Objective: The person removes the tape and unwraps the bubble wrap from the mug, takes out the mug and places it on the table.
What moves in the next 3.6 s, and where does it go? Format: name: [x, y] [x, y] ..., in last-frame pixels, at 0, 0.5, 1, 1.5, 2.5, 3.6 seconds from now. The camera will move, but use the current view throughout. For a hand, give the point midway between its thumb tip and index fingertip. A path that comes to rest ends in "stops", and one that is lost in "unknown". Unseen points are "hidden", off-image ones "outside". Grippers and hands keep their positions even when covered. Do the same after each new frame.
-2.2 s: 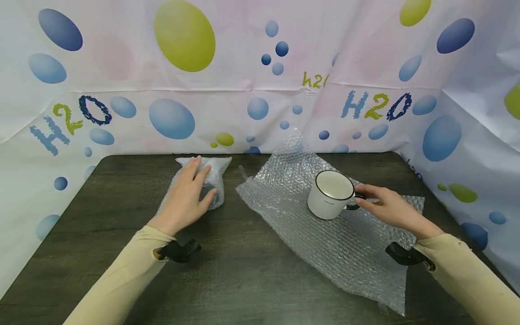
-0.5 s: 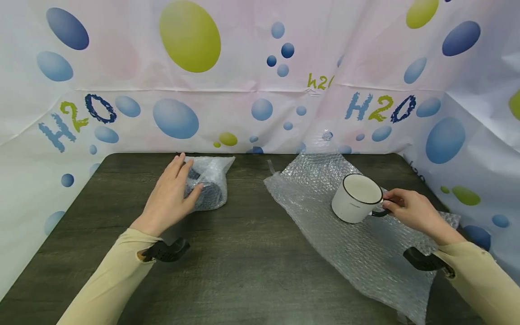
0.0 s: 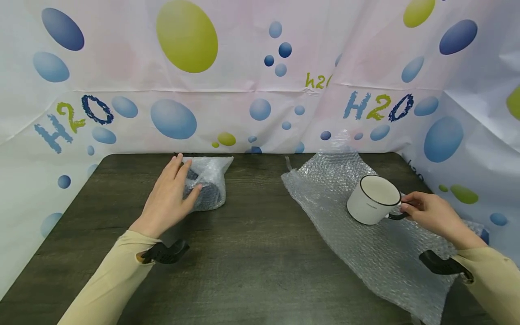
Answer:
white mug with black rim and handle: [374, 200] [381, 200] [378, 194] [370, 188] [345, 189] [311, 194]
bubble wrap sheet: [375, 230] [384, 232] stops
right hand: [401, 205] [408, 205] [405, 199] [398, 194] [372, 192] [338, 194]

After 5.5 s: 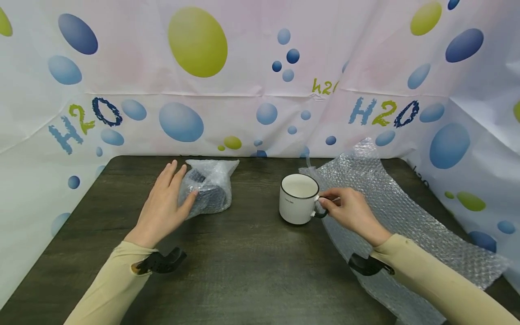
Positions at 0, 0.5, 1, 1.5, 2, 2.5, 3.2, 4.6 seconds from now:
right hand: [320, 199] [318, 204] [317, 209] [318, 209] [319, 204] [293, 183] [236, 182] [215, 182]

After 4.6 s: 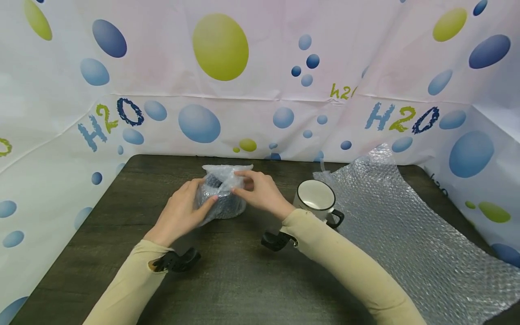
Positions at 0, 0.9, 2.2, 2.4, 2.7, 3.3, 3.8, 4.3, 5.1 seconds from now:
blue mug: [223, 195] [218, 217] stops
bubble wrap sheet: [223, 191] [218, 214] [217, 218] [217, 218] [218, 218] [223, 214] stops
left hand: [209, 189] [204, 204] stops
right hand: [232, 182] [227, 217] [222, 222] [222, 218] [222, 214] [237, 184] [244, 176] [247, 190] [222, 218]

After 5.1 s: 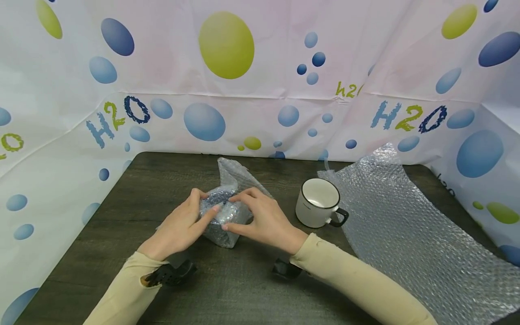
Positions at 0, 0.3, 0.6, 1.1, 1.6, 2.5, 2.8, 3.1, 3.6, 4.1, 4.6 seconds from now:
blue mug: [223, 216] [224, 216] [224, 217] [220, 206] stops
left hand: [212, 204] [211, 203] [210, 202] [205, 199] [197, 196] [189, 183] [186, 182] [184, 181] [182, 178] [181, 181] [180, 177]
right hand: [226, 215] [226, 216] [227, 216] [228, 216] [234, 216] [242, 215] [244, 219] [246, 223] [251, 231] [255, 235] [255, 234]

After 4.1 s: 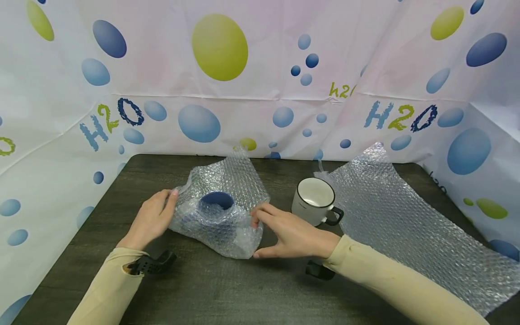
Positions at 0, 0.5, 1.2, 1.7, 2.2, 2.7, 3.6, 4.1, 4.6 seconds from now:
bubble wrap sheet: [220, 211] [220, 211] [221, 214] [220, 216] [221, 220] [219, 224] [213, 228] stops
left hand: [173, 191] [171, 187] [188, 196] [182, 206] [168, 225] [157, 227] [153, 235] [156, 232] [184, 212]
right hand: [253, 244] [254, 242] [252, 225] [248, 227] [247, 240] [235, 250] [210, 287] [212, 288] [235, 269]

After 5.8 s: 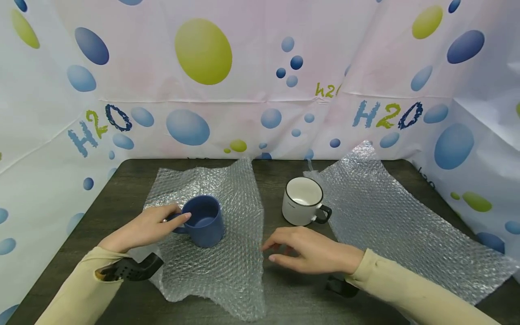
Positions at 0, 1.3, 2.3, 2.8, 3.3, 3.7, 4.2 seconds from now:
blue mug: [204, 220] [189, 218] [188, 217] [190, 209] [194, 205] [203, 201] [213, 195]
bubble wrap sheet: [204, 234] [190, 232] stops
left hand: [187, 221] [168, 221] [165, 217] [166, 210] [172, 204] [180, 201] [193, 193]
right hand: [266, 257] [276, 249] [283, 248] [285, 245] [286, 244] [289, 244] [294, 242]

